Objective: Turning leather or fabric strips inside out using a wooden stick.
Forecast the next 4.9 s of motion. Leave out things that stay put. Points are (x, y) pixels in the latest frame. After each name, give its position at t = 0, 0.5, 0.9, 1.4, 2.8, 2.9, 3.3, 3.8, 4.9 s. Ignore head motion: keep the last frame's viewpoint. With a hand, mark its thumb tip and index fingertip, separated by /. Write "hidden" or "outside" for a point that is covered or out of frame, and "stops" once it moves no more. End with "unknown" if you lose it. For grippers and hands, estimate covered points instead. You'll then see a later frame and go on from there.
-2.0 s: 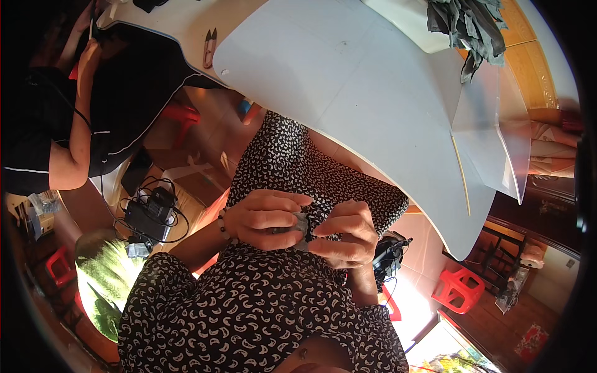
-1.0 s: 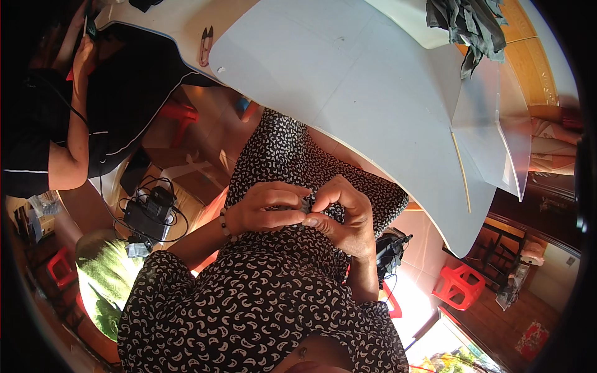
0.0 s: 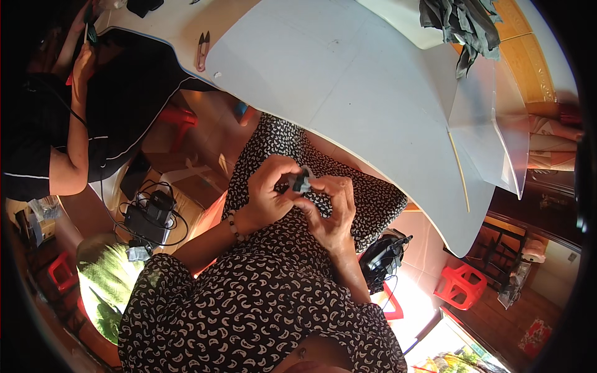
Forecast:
dark green fabric strip: (301, 181) (309, 164) (313, 178) (308, 205) (309, 191) (315, 195) (316, 188) (320, 182) (323, 189)
left hand: (305, 185)/(297, 170) (307, 167)/(303, 157) (312, 189)/(315, 175) (298, 185)/(315, 187) (294, 172)/(313, 177) (297, 172)/(314, 181) (316, 192)/(320, 194) (316, 192)/(308, 179) (319, 183)/(318, 164)
right hand: (295, 199)/(310, 188) (308, 180)/(320, 176) (325, 168)/(323, 170) (330, 183)/(324, 180) (318, 195)/(331, 184) (322, 204)/(340, 193) (329, 193)/(338, 196) (342, 184)/(332, 185) (329, 184)/(336, 181)

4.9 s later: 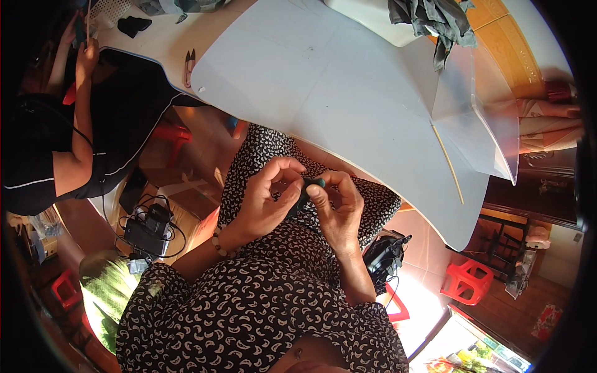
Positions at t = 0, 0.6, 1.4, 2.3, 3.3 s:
dark green fabric strip: (306, 191) (322, 178) (327, 188) (347, 181) (329, 193)
left hand: (301, 185)/(300, 167) (311, 170)/(309, 159) (295, 172)/(303, 176) (322, 182)/(329, 153) (324, 175)/(331, 173)
right hand: (312, 186)/(319, 183) (350, 176)/(344, 174) (395, 163)/(377, 153) (337, 188)/(340, 177) (346, 193)/(348, 179)

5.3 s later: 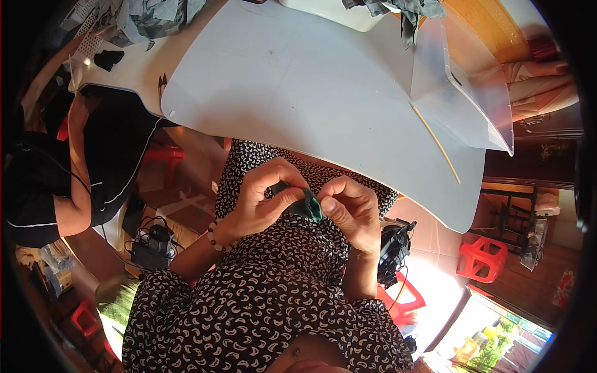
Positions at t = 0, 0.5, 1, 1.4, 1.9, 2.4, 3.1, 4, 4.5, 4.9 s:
dark green fabric strip: (303, 201) (303, 191) (306, 187) (308, 197) (300, 184) (300, 187) (294, 181) (284, 186) (285, 198) (291, 175)
left hand: (304, 193)/(302, 187) (302, 185)/(302, 177) (305, 179)/(304, 169) (300, 196)/(301, 190) (296, 193)/(298, 193) (288, 190)/(291, 193) (288, 190)/(288, 189) (283, 192)/(282, 194) (278, 184)/(283, 191) (285, 190)/(279, 191)
right hand: (327, 200)/(320, 194) (310, 200)/(318, 196) (318, 193)/(319, 196) (313, 191)/(311, 195) (313, 188)/(311, 188) (306, 188)/(309, 190) (302, 188)/(307, 190) (295, 192)/(299, 192) (297, 189)/(299, 191) (291, 188)/(297, 189)

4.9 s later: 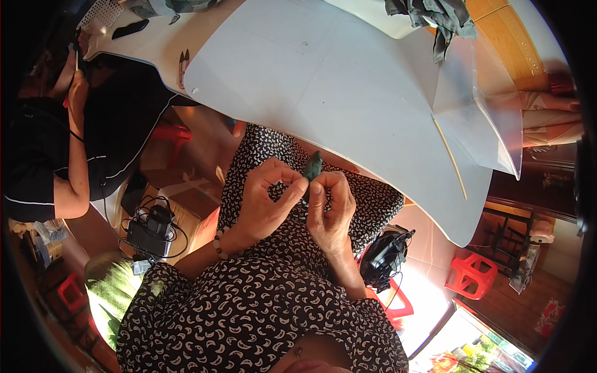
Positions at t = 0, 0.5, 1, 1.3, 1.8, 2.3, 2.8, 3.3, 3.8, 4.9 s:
dark green fabric strip: (312, 170) (304, 190) (308, 177) (305, 189) (303, 188) (304, 191) (308, 199) (310, 177) (302, 183) (303, 194)
left hand: (305, 185)/(298, 185) (295, 176)/(299, 188) (297, 175)/(296, 181) (302, 186)/(300, 189) (301, 185)/(300, 187) (289, 178)/(294, 179) (297, 185)/(297, 173) (296, 186)/(298, 180) (293, 188)/(299, 186) (298, 181)/(300, 187)
right hand: (312, 183)/(318, 185) (316, 181)/(310, 184) (315, 185)/(313, 189) (318, 181)/(312, 185) (323, 179)/(311, 188) (308, 196)/(312, 197) (330, 181)/(335, 178) (308, 184)/(314, 185) (306, 187)/(312, 188) (316, 188)/(318, 186)

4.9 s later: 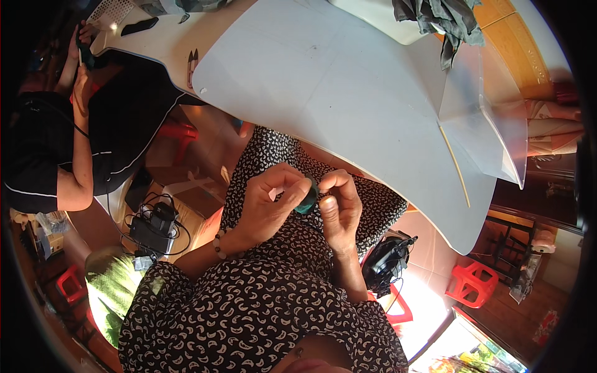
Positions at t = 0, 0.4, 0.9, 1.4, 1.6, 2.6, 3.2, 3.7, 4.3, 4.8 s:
dark green fabric strip: (308, 198) (326, 194) (324, 181) (323, 185) (318, 175) (320, 177) (324, 148) (331, 136) (309, 129) (335, 176)
wooden stick: (456, 165) (456, 165) (456, 165) (456, 165) (456, 165) (456, 165) (456, 165) (407, 182) (356, 180) (407, 174)
left hand: (304, 185)/(306, 190) (312, 190)/(318, 188) (313, 193)/(316, 188) (315, 192)/(318, 187) (312, 189)/(310, 183) (313, 196)/(310, 181) (294, 102)/(325, 94) (303, 87)/(323, 77) (284, 89)/(314, 89) (330, 164)/(349, 153)
right hand: (321, 193)/(323, 190) (340, 185)/(333, 187) (326, 190)/(336, 188) (327, 190)/(327, 196) (331, 192)/(337, 194) (329, 188)/(318, 189) (461, 176)/(468, 169) (380, 190)/(376, 168) (329, 178)/(335, 175) (392, 201)/(357, 180)

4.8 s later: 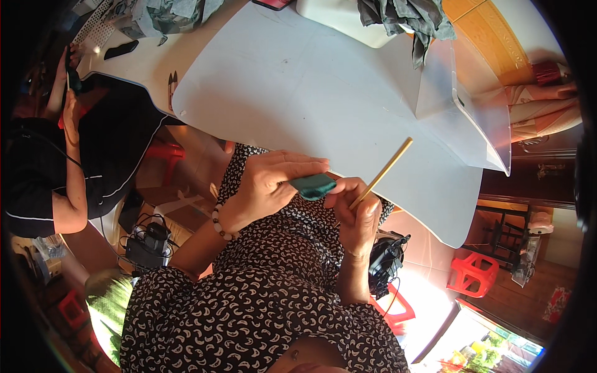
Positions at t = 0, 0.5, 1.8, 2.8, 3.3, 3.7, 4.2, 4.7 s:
dark green fabric strip: (312, 186) (312, 217) (290, 151) (281, 156) (294, 161) (297, 172) (297, 172) (306, 177)
wooden stick: (378, 177) (356, 170) (324, 194) (336, 196) (344, 176) (340, 171) (345, 170) (349, 174)
left hand: (307, 174)/(324, 162) (319, 213)/(331, 183) (278, 146)/(310, 125) (284, 158)/(296, 119) (303, 184)/(311, 155) (301, 181)/(303, 168) (297, 180)/(301, 159) (311, 198)/(300, 180)
right hand: (368, 204)/(334, 188) (333, 198)/(328, 196) (337, 203)/(332, 201) (344, 205)/(342, 208) (311, 188)/(313, 188) (312, 188)/(313, 188) (322, 186)/(318, 189) (318, 187)/(317, 187)

